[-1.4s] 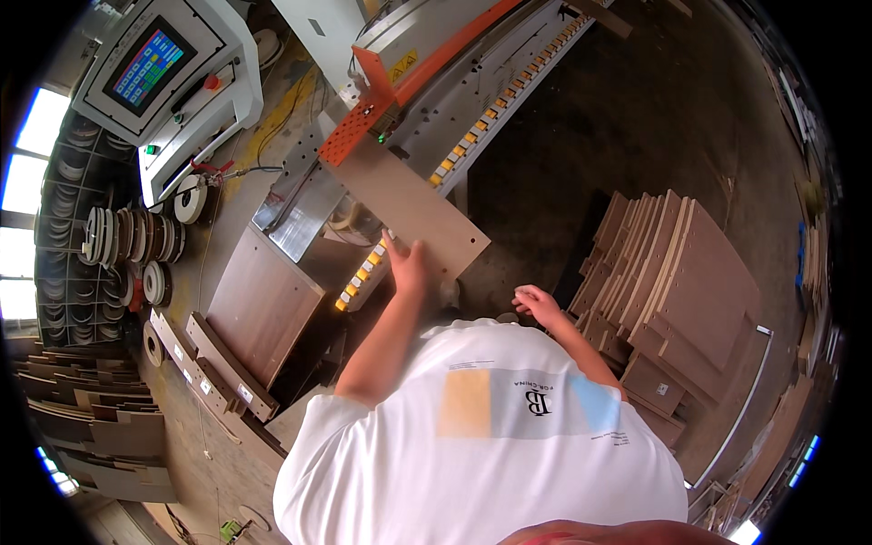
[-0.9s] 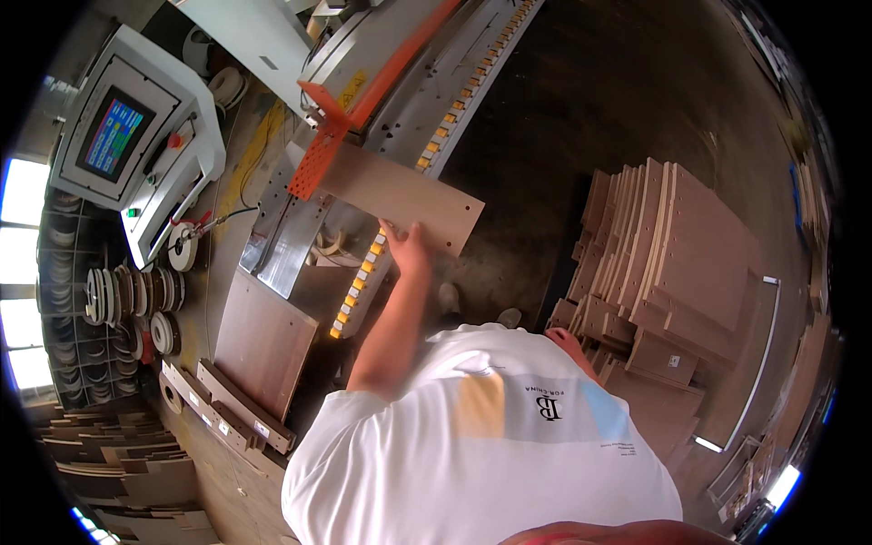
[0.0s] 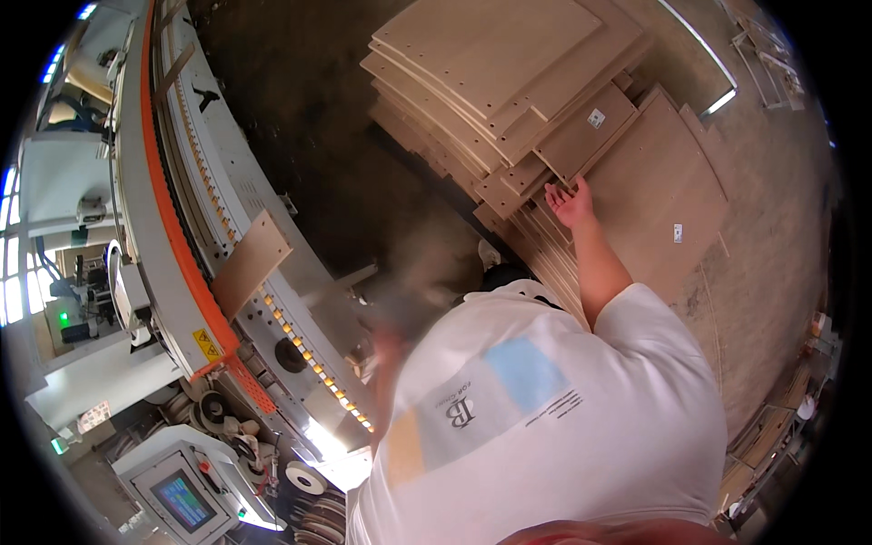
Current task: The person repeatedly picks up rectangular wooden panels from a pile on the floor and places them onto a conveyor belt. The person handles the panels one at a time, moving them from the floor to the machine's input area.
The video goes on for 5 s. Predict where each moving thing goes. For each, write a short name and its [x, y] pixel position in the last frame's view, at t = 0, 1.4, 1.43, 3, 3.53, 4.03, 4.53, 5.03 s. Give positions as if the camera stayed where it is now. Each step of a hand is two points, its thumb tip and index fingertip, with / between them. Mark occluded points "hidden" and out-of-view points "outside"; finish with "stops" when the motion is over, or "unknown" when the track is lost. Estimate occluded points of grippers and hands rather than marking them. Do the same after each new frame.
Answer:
short wooden panel with white label: [586, 132] [521, 237] [512, 242] [259, 456] [232, 458] [185, 402] [244, 168] [244, 168]
left hand: [392, 326]/[386, 318] [485, 264]/[485, 259] [479, 266]/[479, 262] [365, 364]/[349, 386] [340, 359]/[331, 376] [307, 317]/[296, 336] [332, 297]/[316, 297] [420, 335]/[412, 325]
right hand: [580, 177]/[565, 185] [502, 277]/[499, 286] [506, 271]/[504, 280] [437, 268]/[442, 265] [462, 262]/[467, 258] [492, 253]/[495, 253] [539, 186]/[536, 189] [549, 165]/[548, 172]

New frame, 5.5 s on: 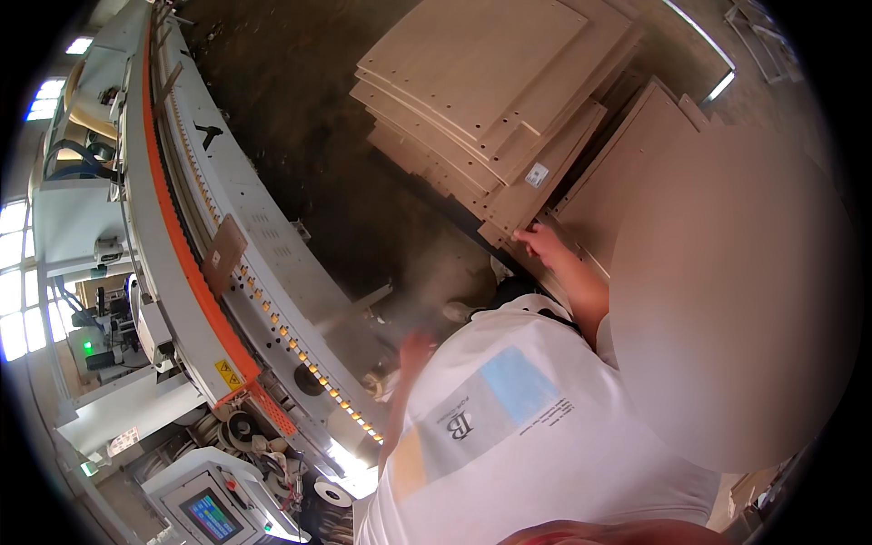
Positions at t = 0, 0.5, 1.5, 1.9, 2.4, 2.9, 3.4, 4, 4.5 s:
narrow wooden panel with white label: [545, 170] [506, 234] [347, 360] [314, 390] [296, 397] [282, 373] [171, 223] stops
long brown wooden panel with holes: [515, 79] [515, 79] [515, 79] [515, 79] [515, 79] [515, 79] [515, 79] [520, 70] [506, 96]
left hand: [433, 341]/[429, 329] [474, 289]/[480, 284] [355, 387]/[354, 369] [362, 366]/[358, 362] [337, 370]/[331, 384] [321, 351]/[315, 367] [311, 327]/[301, 333] [411, 319]/[408, 311] [399, 314]/[400, 306]
right hand: [517, 232]/[518, 235] [486, 306]/[489, 310] [429, 262]/[436, 264] [401, 332]/[411, 327] [369, 335]/[379, 333] [349, 317]/[359, 317] [393, 240]/[399, 243] [490, 128]/[509, 140] [498, 165]/[499, 175]

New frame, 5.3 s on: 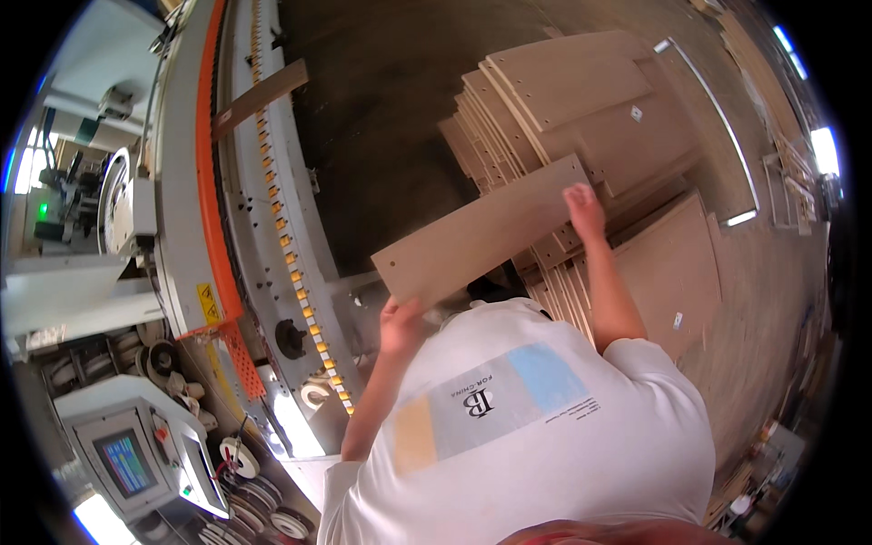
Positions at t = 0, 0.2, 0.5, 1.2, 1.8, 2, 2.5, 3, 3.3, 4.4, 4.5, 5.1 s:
long brown wooden panel with holes: [484, 234] [446, 269] [384, 302] [302, 364] [296, 323] [300, 290] [250, 66] stops
long brown wooden panel with holes: [586, 93] [586, 93] [586, 93] [586, 93] [586, 93] [586, 93] [585, 90] [580, 95] [571, 113] [484, 213] [468, 232] [372, 318]
left hand: [412, 303]/[413, 290] [369, 334]/[370, 324] [343, 354]/[346, 348] [356, 349]/[334, 361] [341, 318]/[320, 330] [334, 298]/[313, 311] [391, 334]/[390, 323] [396, 345]/[395, 342] [407, 339]/[408, 335] [426, 291]/[429, 278] [409, 308]/[411, 296] [342, 360]/[345, 351]
right hand: [564, 193]/[571, 190] [569, 182]/[575, 184] [520, 202]/[516, 212] [440, 302]/[443, 302] [426, 274]/[425, 272] [431, 260]/[428, 255] [527, 144]/[542, 134] [537, 148]/[550, 136] [535, 185]/[547, 173] [495, 237]/[494, 239] [523, 200]/[528, 194] [512, 210]/[508, 220]

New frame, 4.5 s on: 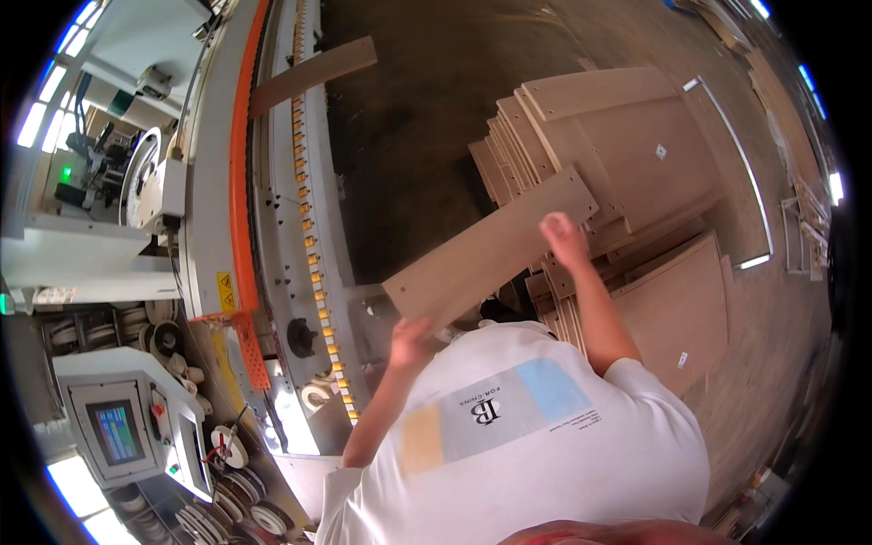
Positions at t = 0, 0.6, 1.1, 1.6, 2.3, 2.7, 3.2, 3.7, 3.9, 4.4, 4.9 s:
long brown wooden panel with holes: [490, 253] [390, 325] [312, 368] [305, 353] [314, 94] stops
brown wooden panel with corner holes: [580, 172] [580, 172] [580, 172] [580, 172] [580, 172] [583, 168] [582, 172] [579, 187] [578, 195] [573, 220] [433, 257]
left hand: [424, 322]/[427, 310] [351, 364]/[355, 356] [375, 354]/[348, 362] [363, 342]/[339, 351] [367, 305]/[353, 299] [422, 358]/[421, 350] [411, 353]/[412, 347] [419, 359]/[418, 352] [410, 362]/[409, 355] [421, 351]/[421, 343] [426, 345]/[421, 337]
right hand: [544, 228]/[550, 223] [532, 237]/[528, 247] [459, 323]/[464, 323] [448, 312]/[449, 307] [560, 230]/[558, 236] [594, 219]/[591, 233] [586, 241]/[586, 255] [597, 258]/[593, 262] [596, 271]/[589, 273] [610, 283]/[597, 294] [531, 253]/[529, 261]

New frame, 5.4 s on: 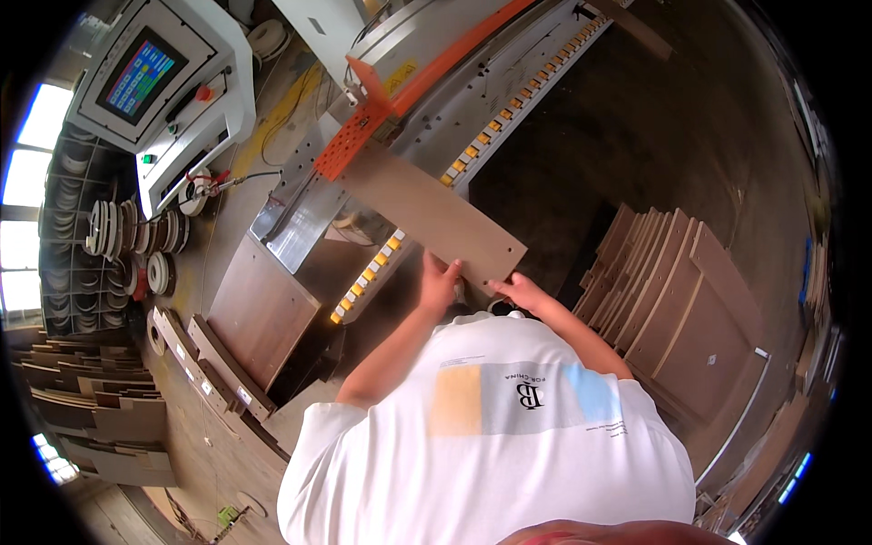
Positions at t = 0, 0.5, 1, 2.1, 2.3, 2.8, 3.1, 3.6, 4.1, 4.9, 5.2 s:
brown wooden panel with corner holes: [433, 218] [416, 210] [438, 187] [632, 80] stops
extra-long brown wooden panel: [725, 272] [725, 272] [725, 272] [725, 272] [724, 283] [704, 301] [682, 308] [584, 305] [514, 274] [445, 242] [458, 231]
left hand: [459, 261]/[440, 242] [428, 251]/[398, 240] [444, 228]/[412, 216] [437, 299]/[435, 294] [428, 310]/[425, 302] [547, 292]/[545, 288] [570, 299]/[571, 299] [433, 281]/[456, 257] [384, 241]/[417, 238] [433, 256]/[400, 240] [444, 243]/[411, 227]
right hand: [497, 279]/[497, 277] [531, 293]/[532, 293] [553, 314]/[554, 317] [682, 270]/[673, 269] [688, 262]/[679, 261] [632, 308]/[627, 305] [571, 327]/[564, 325] [680, 327]/[681, 332] [638, 335]/[623, 335] [547, 335]/[551, 335] [557, 322]/[561, 322]

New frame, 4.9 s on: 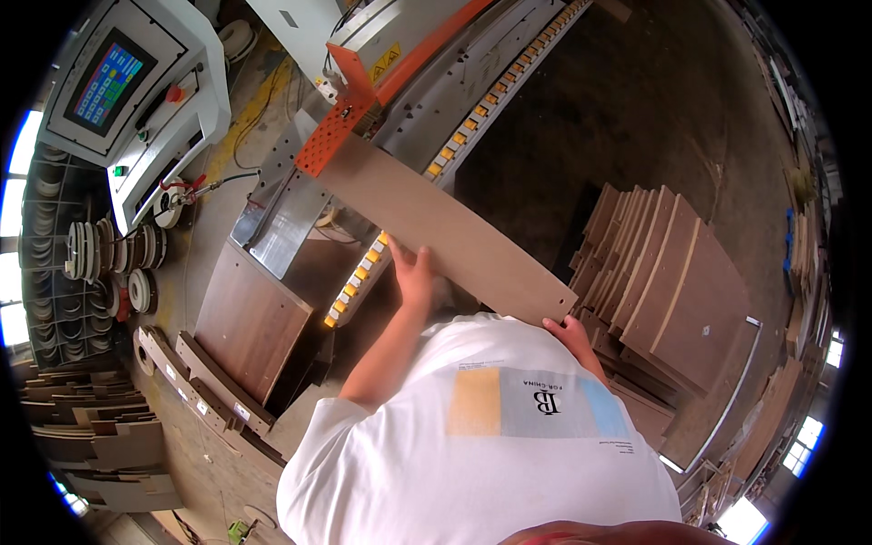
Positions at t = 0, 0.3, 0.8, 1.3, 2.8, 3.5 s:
extra-long brown wooden panel: [443, 234] [454, 222] [498, 183] [778, 294] stops
large wide wooden panel with white label: [699, 313] [699, 313] [699, 313] [699, 313] [698, 326] [676, 344]
left hand: [426, 249]/[389, 236] [435, 235]/[399, 221] [463, 192]/[435, 175] [454, 287]/[452, 284] [415, 355]/[413, 343] [507, 336]/[503, 334]
right hand: [547, 320]/[550, 319] [556, 305]/[558, 305] [587, 267]/[586, 267] [565, 325]/[561, 326] [649, 346]/[637, 348] [583, 347]/[571, 347]

